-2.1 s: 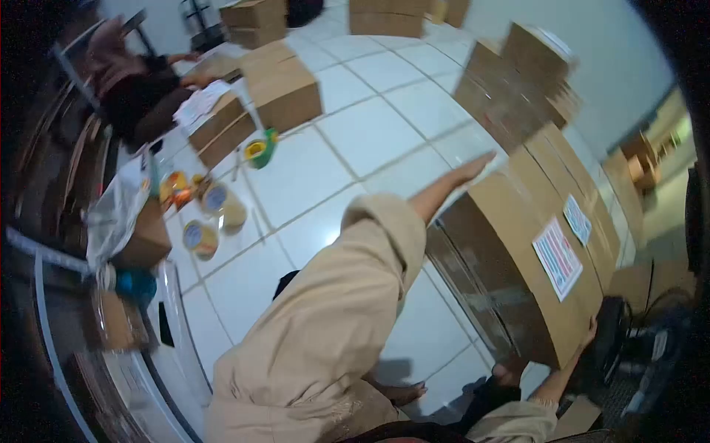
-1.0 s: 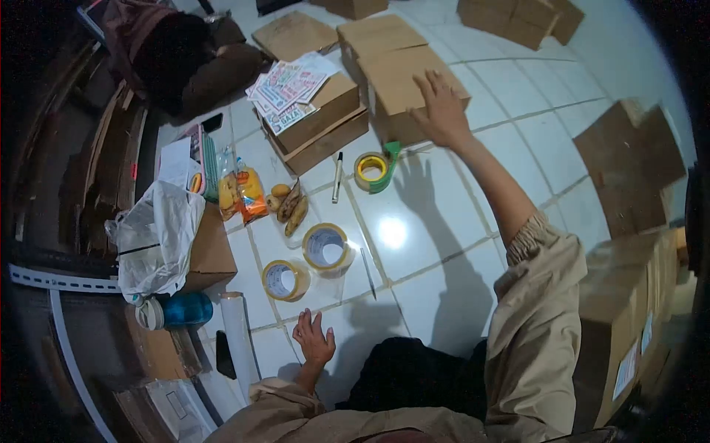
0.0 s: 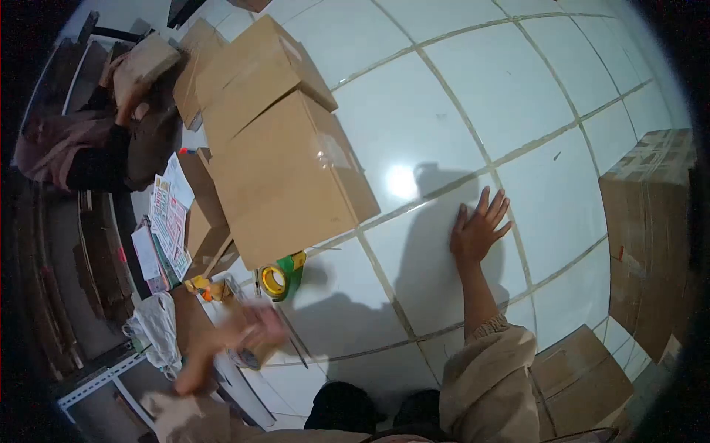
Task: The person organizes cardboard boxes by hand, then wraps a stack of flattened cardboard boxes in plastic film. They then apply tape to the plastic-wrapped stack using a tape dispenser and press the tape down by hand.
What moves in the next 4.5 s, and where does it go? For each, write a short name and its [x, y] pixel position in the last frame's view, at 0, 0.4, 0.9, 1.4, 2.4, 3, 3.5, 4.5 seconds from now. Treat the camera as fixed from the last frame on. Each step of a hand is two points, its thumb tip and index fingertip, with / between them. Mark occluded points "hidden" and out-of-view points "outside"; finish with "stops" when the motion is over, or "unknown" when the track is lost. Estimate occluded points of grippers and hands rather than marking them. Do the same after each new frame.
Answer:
small taped cardboard box: [291, 177] [291, 177] [368, 261] [435, 359] [538, 274] stops
small taped cardboard box: [261, 72] [277, 70] [323, 117] [427, 234] [433, 268] [431, 247] [402, 320] [370, 366]
green and yellow tape dispenser: [278, 278] [278, 278] hidden hidden [455, 368] [278, 354] [277, 364] hidden
plastic-wrapped stack of flat printed pizza boxes: [146, 66] [146, 66] [146, 66] [146, 66] [146, 66] [146, 66] [146, 66] [269, 112]
left hand: [257, 312]/[255, 290] [253, 52]/[230, 42] [313, 78]/[264, 70] [442, 217]/[381, 174] [450, 393]/[451, 385] [284, 379]/[277, 372] [289, 362]/[286, 358] [230, 110]/[204, 129]
right hand: [466, 205]/[491, 189] [466, 205]/[491, 188] [468, 313]/[501, 272] [447, 365]/[481, 342] [479, 312]/[506, 284] [463, 247]/[473, 202] [350, 318]/[360, 287] [410, 175]/[433, 154]

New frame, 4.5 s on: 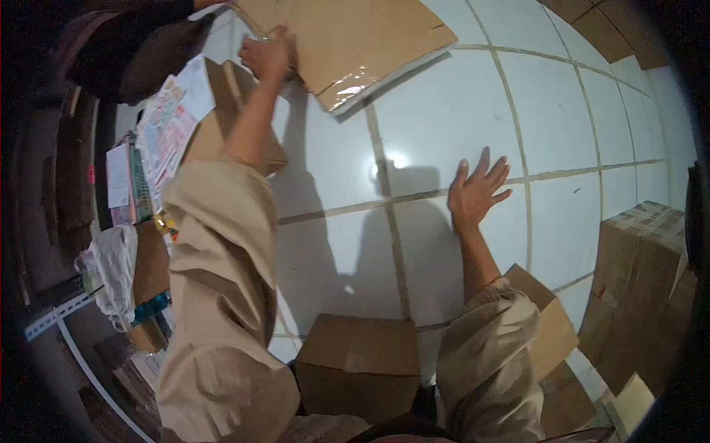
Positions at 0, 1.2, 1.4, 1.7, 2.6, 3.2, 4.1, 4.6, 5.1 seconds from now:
small taped cardboard box: [357, 365] [357, 365] [357, 365] [357, 365] [357, 365] [357, 365] [357, 365] [362, 360] outside
plastic-wrapped stack of flat printed pizza boxes: [349, 42] [400, 34] [402, 34] [430, 35] [439, 64] [454, 95] [418, 207] [405, 224] [405, 224]
left hand: [288, 28]/[244, 41] outside/[278, 12] outside/[273, 21] [336, 44]/[302, 67] outside/[398, 1] [449, 20]/[397, 11] [412, 147]/[358, 139] [291, 359]/[308, 346] outside
right hand: [464, 162]/[490, 150] [465, 164]/[495, 150] [465, 164]/[495, 151] [467, 163]/[498, 150] [468, 165]/[499, 154] [467, 165]/[498, 155] [467, 262]/[484, 245] [397, 388]/[412, 368] outside

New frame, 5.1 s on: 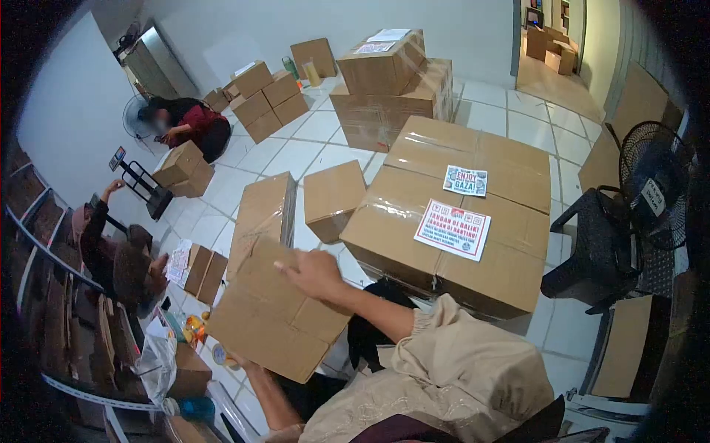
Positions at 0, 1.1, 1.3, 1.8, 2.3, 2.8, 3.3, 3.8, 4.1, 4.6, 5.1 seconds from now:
small taped cardboard box: [335, 199] [335, 199] [340, 199] [365, 200] [307, 258] [324, 222] [370, 197] stops
small taped cardboard box: [277, 310] [509, 238] stops
plastic-wrapped stack of flat printed pizza boxes: [262, 216] [262, 216] [262, 216] [262, 216] [262, 216] [262, 216] [262, 216] [262, 237] [262, 237] [281, 269] [290, 297]
left hand: [228, 329]/[231, 313] [308, 282]/[314, 284] [308, 239]/[305, 242] [332, 184]/[319, 165] [274, 237]/[261, 243] [251, 203]/[237, 202] [261, 232]/[248, 221] [235, 261]/[227, 271] [233, 262]/[231, 278] [259, 307]/[261, 324] outside
right hand: [279, 270]/[298, 265] [301, 304]/[291, 281] [319, 222]/[334, 202] [351, 224]/[370, 225] [338, 238]/[329, 242] [340, 245]/[384, 198] [276, 335]/[267, 329] [272, 257]/[288, 250] [273, 260]/[289, 251] [311, 287]/[312, 288] [325, 328]/[325, 330]

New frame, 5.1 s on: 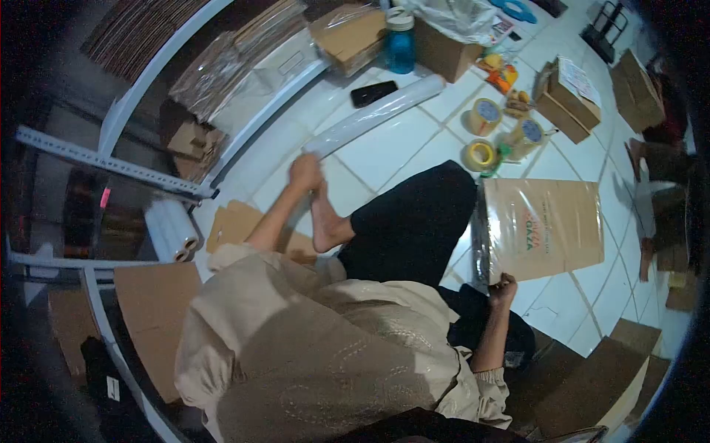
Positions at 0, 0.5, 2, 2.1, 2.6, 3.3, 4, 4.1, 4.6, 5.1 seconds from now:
plastic-wrapped stack of flat printed pizza boxes: [540, 229] [539, 227] [535, 224] [532, 223] [512, 219] [516, 215] [538, 205] [538, 205] [509, 214] [511, 217]
left hand: [318, 170]/[316, 167] [308, 240]/[306, 226] [491, 248]/[481, 230] [481, 240]/[477, 223] [469, 155]/[465, 148] [471, 160]/[441, 158] [499, 119]/[488, 126] [504, 122]/[492, 129] [449, 161]/[440, 158] [462, 166]/[443, 159]
right hand: [506, 274]/[503, 272] [508, 271]/[502, 272] [608, 228]/[600, 247] [606, 235]/[600, 253] [560, 287]/[547, 298] [553, 296]/[543, 308] [596, 289]/[587, 299] [598, 289]/[587, 299] [534, 293]/[527, 301] [552, 292]/[552, 295]

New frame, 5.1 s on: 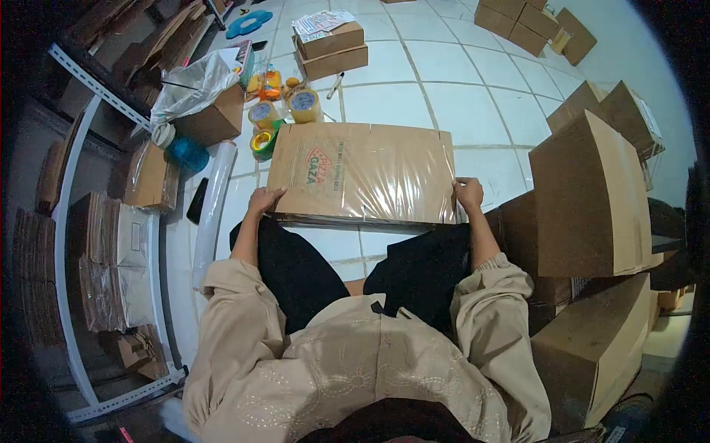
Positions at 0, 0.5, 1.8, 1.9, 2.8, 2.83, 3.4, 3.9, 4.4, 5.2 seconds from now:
green and yellow tape dispenser: [264, 142] [264, 142] [263, 149] [259, 157] [338, 196] stops
short stack of clear tape rolls: [263, 115] [263, 115] [263, 115] [263, 115] [263, 115] [263, 115] [247, 104] stops
tall stack of clear tape rolls: [304, 106] [304, 106] [304, 106] [304, 106] [304, 106] [304, 106] [304, 106] [294, 105] [240, 128] [240, 123]
left hand: [285, 188]/[274, 197] [286, 188]/[277, 198] [269, 155]/[265, 150] [256, 159]/[254, 156] [313, 186]/[308, 177] [300, 173]/[295, 165] [259, 130]/[256, 116] [300, 116]/[288, 106] [243, 131]/[233, 123] [337, 216]/[334, 200]

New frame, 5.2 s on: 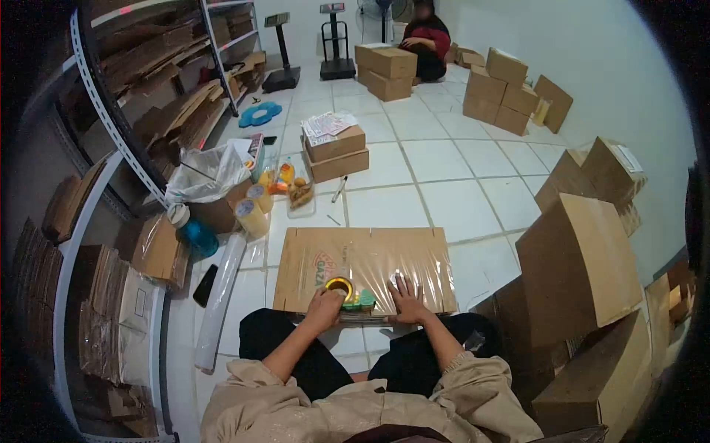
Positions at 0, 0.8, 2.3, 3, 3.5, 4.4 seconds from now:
green and yellow tape dispenser: [344, 295] [355, 316] [385, 251] [250, 262] [257, 269] [261, 269]
left hand: [343, 314]/[340, 300] [350, 315]/[337, 320] [391, 248]/[369, 244] [253, 262]/[236, 256] [263, 267]/[249, 261] [267, 258]/[259, 256]
right hand: [385, 324]/[391, 282] [376, 309]/[371, 309] [453, 278]/[463, 268] [421, 272]/[422, 253] [360, 279]/[359, 260] [275, 279]/[277, 267]

